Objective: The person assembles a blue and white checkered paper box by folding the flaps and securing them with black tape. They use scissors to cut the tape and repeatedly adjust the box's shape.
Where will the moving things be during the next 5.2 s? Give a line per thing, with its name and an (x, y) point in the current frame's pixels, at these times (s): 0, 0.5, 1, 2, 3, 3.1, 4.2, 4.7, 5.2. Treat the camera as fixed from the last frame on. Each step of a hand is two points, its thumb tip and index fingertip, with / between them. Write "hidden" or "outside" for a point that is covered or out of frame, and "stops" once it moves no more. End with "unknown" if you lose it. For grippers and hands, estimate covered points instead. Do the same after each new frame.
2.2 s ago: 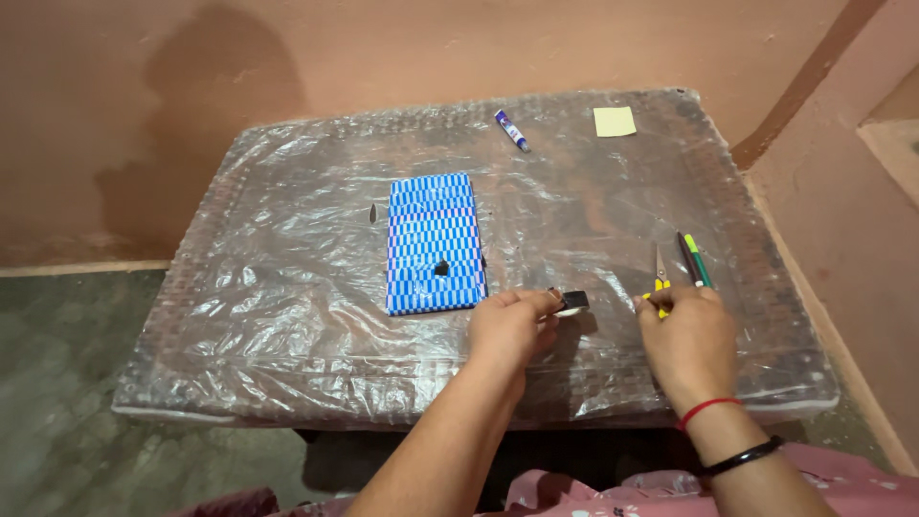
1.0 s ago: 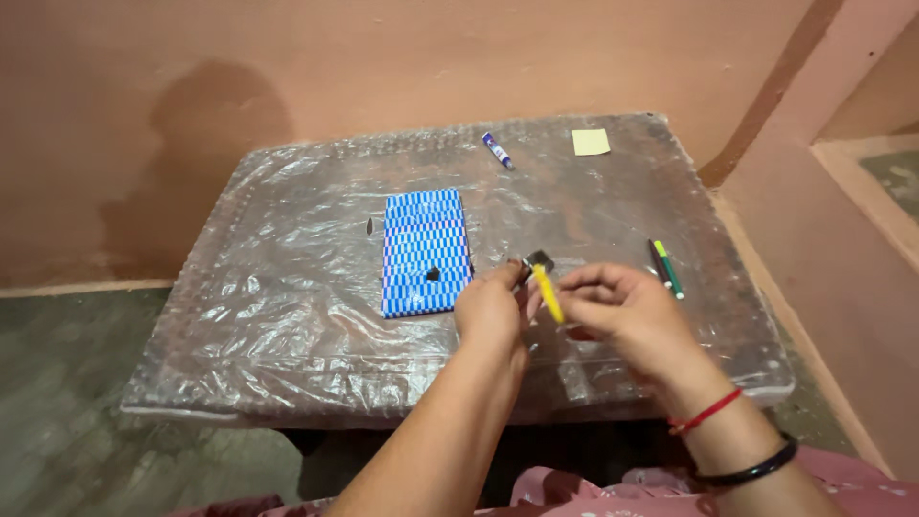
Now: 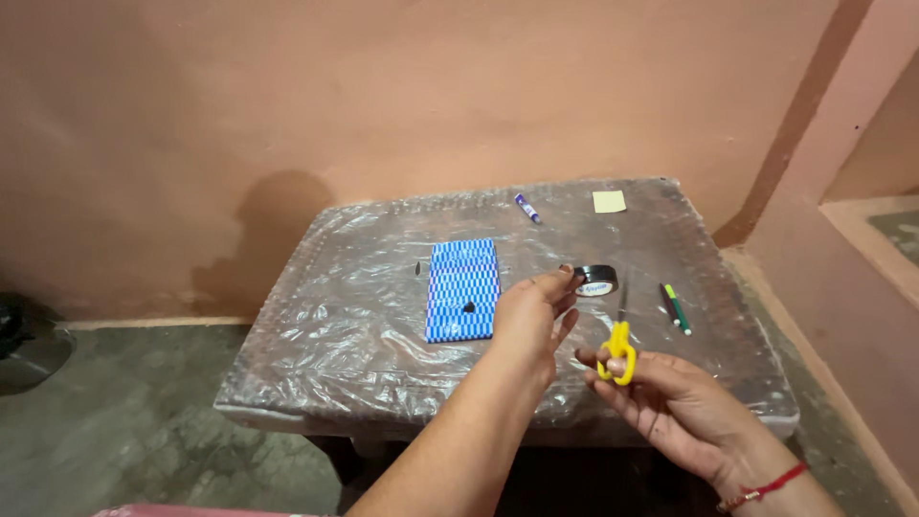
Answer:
yellow-handled scissors: (619, 337) (646, 352) (638, 347) (627, 344) (628, 348) (628, 349) (613, 341) (597, 345) (655, 329)
roll of black tape: (596, 280) (615, 274) (631, 283) (627, 293) (615, 305) (610, 305) (626, 312) (591, 361) (591, 361)
left hand: (566, 272)/(569, 275) (586, 261)/(586, 266) (598, 275)/(599, 278) (599, 271)/(600, 278) (592, 277)/(581, 282) (588, 277)/(577, 282) (584, 296)/(585, 299) (565, 307)/(570, 308) (554, 317)/(553, 322)
right hand: (622, 360)/(593, 357) (678, 349)/(609, 374) (663, 341)/(604, 370) (654, 343)/(596, 370) (655, 344)/(613, 387) (657, 343)/(616, 388) (631, 344)/(603, 374) (606, 342)/(588, 364) (649, 350)/(666, 360)

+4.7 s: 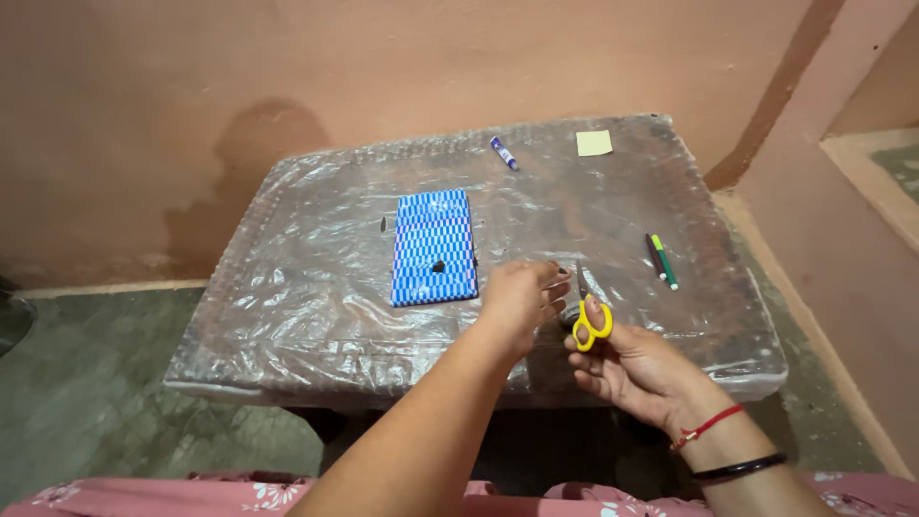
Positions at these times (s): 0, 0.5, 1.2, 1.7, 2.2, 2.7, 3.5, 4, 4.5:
blue and white checkered paper box: (434, 247) (434, 247) (434, 247) (434, 247) (434, 247) (434, 247) (448, 255) (436, 214) (458, 248)
yellow-handled scissors: (587, 310) (653, 287) (641, 309) (654, 313) (650, 314) stops
small piece of black tape: (561, 271) (544, 277) (538, 276) (504, 259) (370, 261) (383, 269) (414, 263) (388, 255) (402, 269)
left hand: (553, 265)/(558, 266) (540, 277)/(540, 282) (534, 277)/(535, 281) (494, 259)/(503, 260) (360, 263)/(375, 266) (374, 270)/(400, 278) (401, 263)/(417, 287) (375, 261)/(402, 259) (400, 263)/(410, 240)
right hand: (597, 304)/(578, 328) (645, 308)/(663, 319) (637, 326)/(671, 327) (652, 319)/(659, 314) (591, 282)/(596, 277) (504, 274)/(518, 268) (486, 261)/(499, 271) (482, 230)/(483, 226) (511, 273)/(511, 255)

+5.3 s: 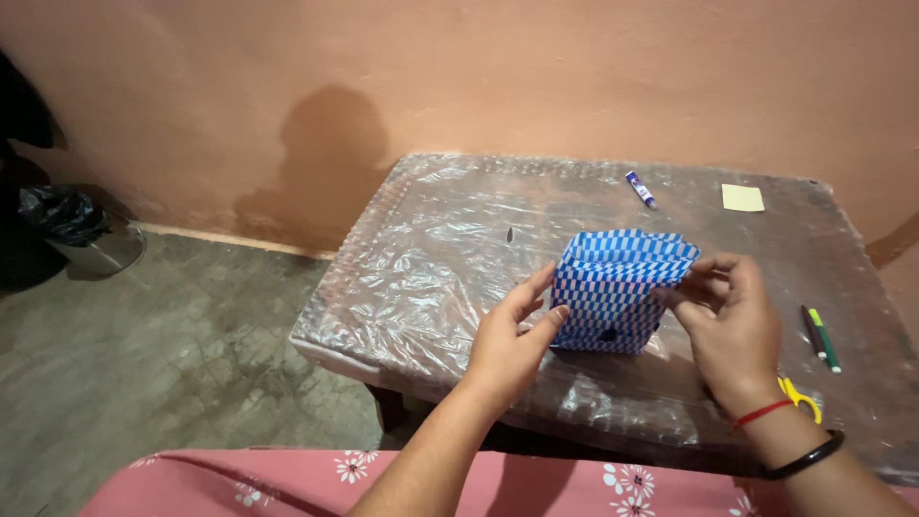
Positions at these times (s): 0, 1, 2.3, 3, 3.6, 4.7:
blue and white checkered paper box: (617, 292) (650, 278) (666, 231) (664, 230) (662, 232) (657, 236)
small piece of black tape: (563, 312) (609, 298) (632, 261) (636, 260) (632, 258) (629, 224)
left hand: (563, 315)/(549, 267) (612, 296)/(596, 246) (634, 260)/(607, 210) (637, 259)/(616, 210) (633, 259)/(629, 211) (630, 223)/(622, 219)
right hand: (666, 298)/(698, 274) (705, 291)/(726, 274) (722, 238)/(733, 223) (718, 239)/(720, 224) (716, 237)/(714, 223) (702, 232)/(708, 228)

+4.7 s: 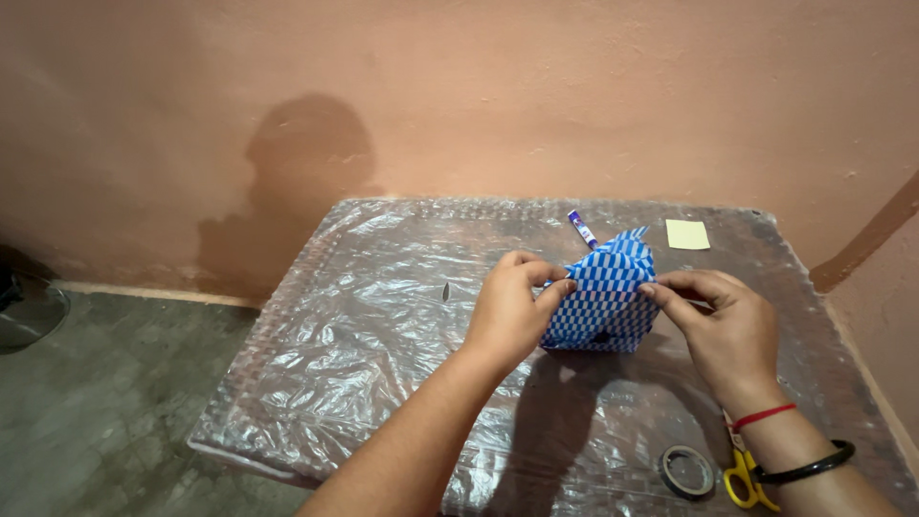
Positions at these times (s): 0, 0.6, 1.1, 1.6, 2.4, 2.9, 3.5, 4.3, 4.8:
blue and white checkered paper box: (602, 297) (606, 298) (603, 298) (602, 304) (605, 302) (606, 304) (603, 318) (603, 318) (601, 329)
left hand: (570, 285)/(562, 279) (571, 284)/(567, 279) (570, 289)/(552, 260) (572, 293)/(566, 279) (573, 294)/(573, 288) (571, 288)/(577, 278) (576, 312)/(583, 302) (560, 301)/(582, 299) (558, 314)/(584, 311)
right hand: (651, 290)/(658, 283) (655, 287)/(657, 289) (654, 286)/(665, 275) (658, 295)/(649, 275) (657, 296)/(651, 287) (661, 290)/(657, 281) (667, 288)/(660, 279) (683, 282)/(679, 274) (621, 321)/(630, 292)

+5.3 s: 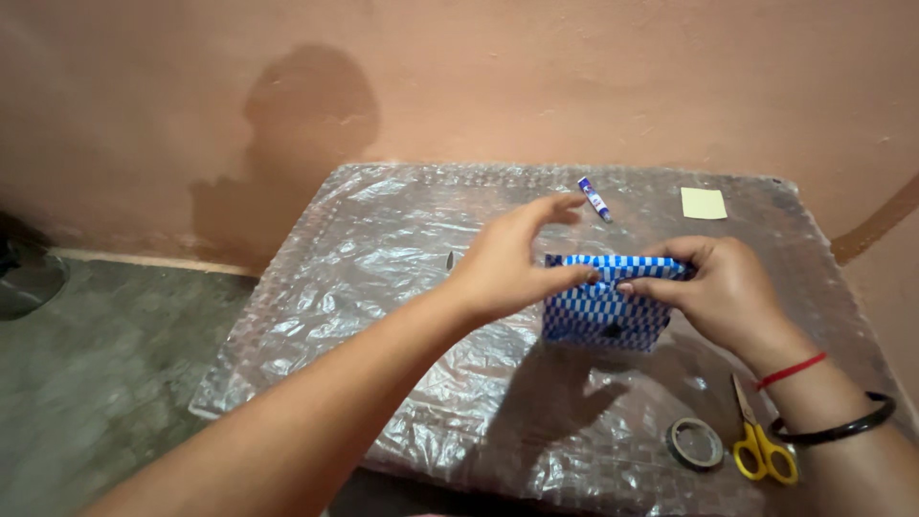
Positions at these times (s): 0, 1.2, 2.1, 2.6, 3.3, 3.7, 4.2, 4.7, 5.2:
blue and white checkered paper box: (609, 300) (598, 309) (593, 296) (600, 299) (620, 262) (590, 303) (587, 315) (580, 327) (582, 332)
left hand: (582, 278)/(573, 200) (566, 246)/(576, 234) (531, 297)/(534, 250) (547, 302)/(517, 247) (591, 340)/(591, 283) (544, 327)/(548, 287) (535, 327)/(550, 297) (519, 334)/(552, 249) (510, 332)/(565, 298)
right hand: (632, 288)/(635, 275) (655, 246)/(648, 240) (648, 282)/(649, 237) (642, 297)/(653, 274) (592, 308)/(643, 293) (677, 276)/(707, 211) (633, 352)/(621, 290) (647, 318)/(667, 283) (649, 308)/(677, 282)

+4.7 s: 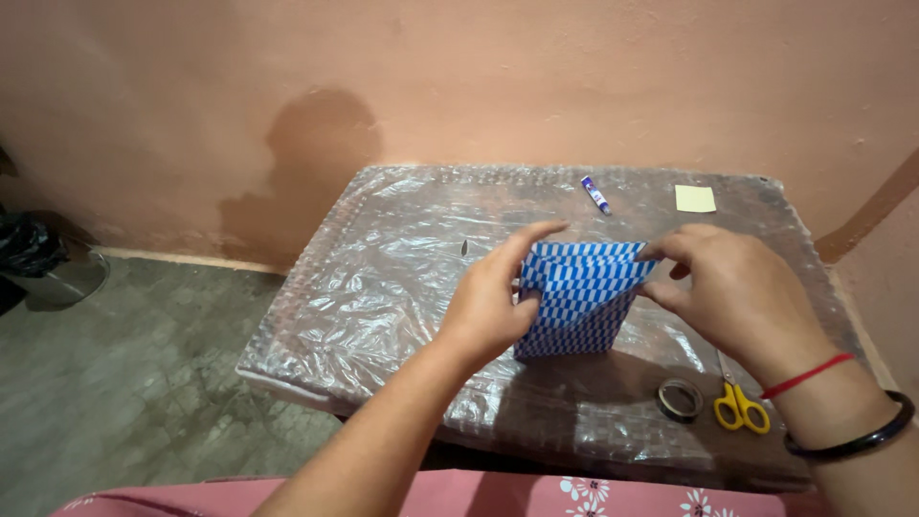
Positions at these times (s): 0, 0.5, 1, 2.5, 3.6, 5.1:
blue and white checkered paper box: (579, 296) (581, 300) (576, 295) (599, 286) (586, 295) (592, 303)
left hand: (527, 301)/(556, 227) (520, 297)/(566, 270) (520, 277)/(531, 258) (544, 298)/(541, 235) (541, 301)/(552, 257) (559, 279)/(553, 271)
right hand: (636, 289)/(653, 260) (637, 281)/(662, 260) (637, 282)/(668, 240) (652, 283)/(675, 259) (644, 292)/(646, 270) (637, 282)/(645, 282)

